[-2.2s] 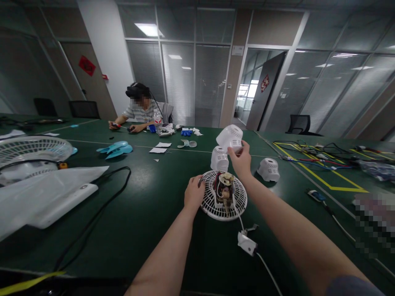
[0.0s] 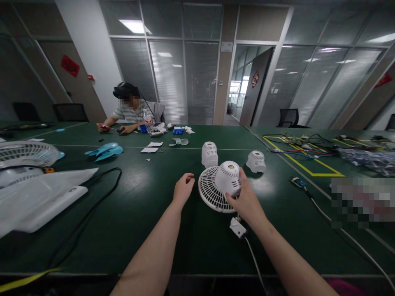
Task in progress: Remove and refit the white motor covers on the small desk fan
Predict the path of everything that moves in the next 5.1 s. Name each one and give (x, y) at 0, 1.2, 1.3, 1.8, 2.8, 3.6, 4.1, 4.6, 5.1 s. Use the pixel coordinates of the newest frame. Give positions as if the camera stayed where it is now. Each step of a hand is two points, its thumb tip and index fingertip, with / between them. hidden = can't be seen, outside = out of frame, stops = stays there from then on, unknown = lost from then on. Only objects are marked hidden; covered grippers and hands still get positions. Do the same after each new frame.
small white desk fan head with grille and motor: (217, 192) (278, 192) (278, 192) (278, 192) (216, 186) (209, 184) stops
white vented motor cover: (228, 178) (258, 142) (257, 145) (258, 155) stops
white vented motor cover: (209, 151) (209, 151) (209, 151) (209, 151) (209, 151) (208, 150) (207, 149) (207, 148) (218, 138)
right hand: (229, 192)/(243, 168) (257, 152)/(273, 137) (255, 152)/(270, 142) (256, 165)/(264, 152) (216, 192)/(224, 174) (206, 158)/(215, 152) (207, 157)/(214, 150) (207, 156)/(214, 151) (216, 145)/(224, 142)

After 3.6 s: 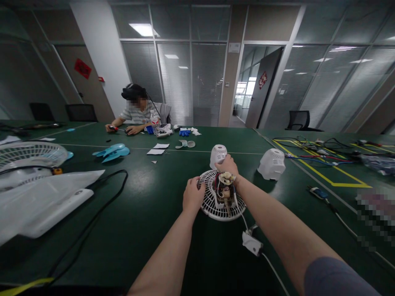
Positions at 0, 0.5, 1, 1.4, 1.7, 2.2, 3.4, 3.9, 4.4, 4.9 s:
small white desk fan head with grille and motor: (223, 196) (223, 196) (222, 196) (222, 196) (222, 199) (219, 209) (231, 209) (311, 216) (325, 216) (325, 216)
white vented motor cover: (218, 155) (218, 154) (218, 153) (231, 143) (233, 165) (227, 185) (240, 188) (325, 201) (305, 148) (278, 155)
left hand: (203, 181)/(201, 177) (203, 182)/(201, 178) (203, 181)/(201, 178) (203, 182)/(201, 179) (203, 183)/(200, 180) (205, 185)/(201, 182) (203, 185)/(203, 185) stops
right hand: (216, 163)/(225, 157) (217, 163)/(225, 155) (217, 162)/(224, 156) (229, 151)/(237, 147) (232, 177)/(248, 159) (226, 201)/(239, 175) (242, 207)/(259, 178) (317, 214)/(353, 195) (301, 164)/(332, 147) (275, 160)/(296, 152)

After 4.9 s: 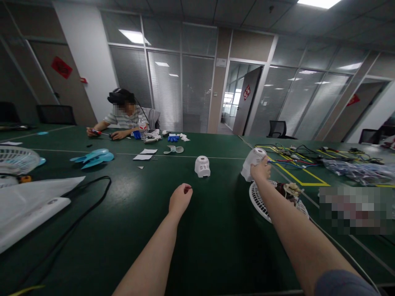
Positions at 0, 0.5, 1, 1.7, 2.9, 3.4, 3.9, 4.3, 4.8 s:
small white desk fan head with grille and motor: (281, 200) (272, 204) (239, 198) (207, 193) (206, 190) (206, 189) (205, 189) (206, 191) (203, 199)
white vented motor cover: (202, 166) (202, 166) (202, 166) (202, 166) (201, 162) (202, 162) (211, 157) (220, 164) (208, 182)
left hand: (191, 189)/(191, 187) (191, 190)/(191, 188) (191, 191)/(191, 189) (188, 186)/(187, 180) (188, 182)/(186, 179) (187, 182)/(186, 179) (187, 182)/(186, 178) (188, 183)/(187, 179) (191, 184)/(189, 177)
right hand: (253, 163)/(269, 156) (276, 191)/(287, 177) unknown

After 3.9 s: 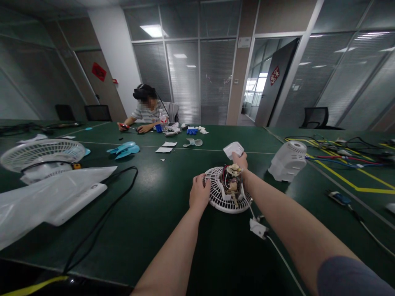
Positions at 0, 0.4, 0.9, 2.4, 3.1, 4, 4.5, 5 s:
small white desk fan head with grille and motor: (228, 188) (229, 190) (225, 198) (230, 199) (227, 197) (319, 219) stops
white vented motor cover: (233, 151) (247, 161) (234, 182) (236, 184) (239, 183) (353, 210) (352, 207) (314, 137)
left hand: (208, 179)/(206, 174) (208, 180)/(207, 175) (212, 181)/(210, 173) (217, 184)/(218, 174) (207, 183)/(208, 181) (211, 188)/(213, 186) stops
right hand: (231, 156)/(234, 155) (254, 169)/(260, 159) (233, 196)/(241, 170) (244, 196)/(249, 172) (238, 200)/(251, 171) (341, 223)/(380, 203) (342, 215)/(379, 201) (302, 146)/(330, 139)

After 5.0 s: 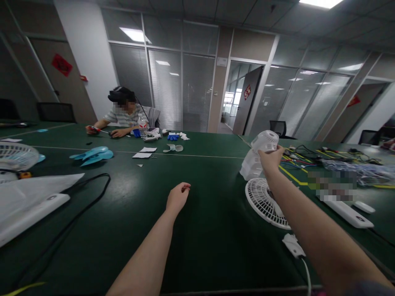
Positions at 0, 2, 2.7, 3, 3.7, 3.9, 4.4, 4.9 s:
small white desk fan head with grille and motor: (270, 203) (239, 206) (198, 196) (201, 196) (201, 197) (201, 196) (197, 202) (195, 204)
white vented motor cover: (265, 143) (200, 146) (200, 146) (200, 146) (199, 145) (200, 138) (197, 181) (199, 185)
left hand: (187, 189)/(190, 186) (189, 190)/(192, 188) (180, 184)/(181, 180) stops
right hand: (258, 150)/(275, 145) (246, 215)/(249, 195) (191, 204)/(202, 185) (210, 163)/(211, 163) (196, 150)/(210, 142) (197, 145)/(212, 136) (199, 189)/(213, 167) (197, 199)/(207, 175)

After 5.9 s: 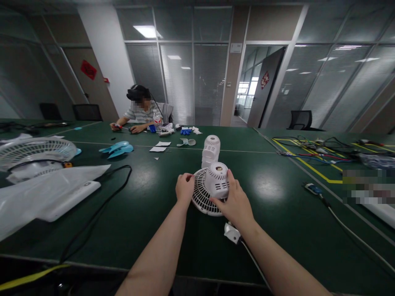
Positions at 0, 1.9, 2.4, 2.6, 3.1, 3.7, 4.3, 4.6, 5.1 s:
small white desk fan head with grille and motor: (210, 196) (298, 202) (295, 206) (300, 206) (241, 197) (214, 190) stops
white vented motor cover: (217, 180) (263, 164) stops
right hand: (214, 197)/(230, 169) (261, 168)/(274, 161) (304, 184)/(314, 169) (323, 208)/(324, 190) (251, 205)/(254, 187) (220, 157)/(221, 153) (206, 150)/(221, 137) (210, 150)/(223, 137) (218, 147)/(235, 133)

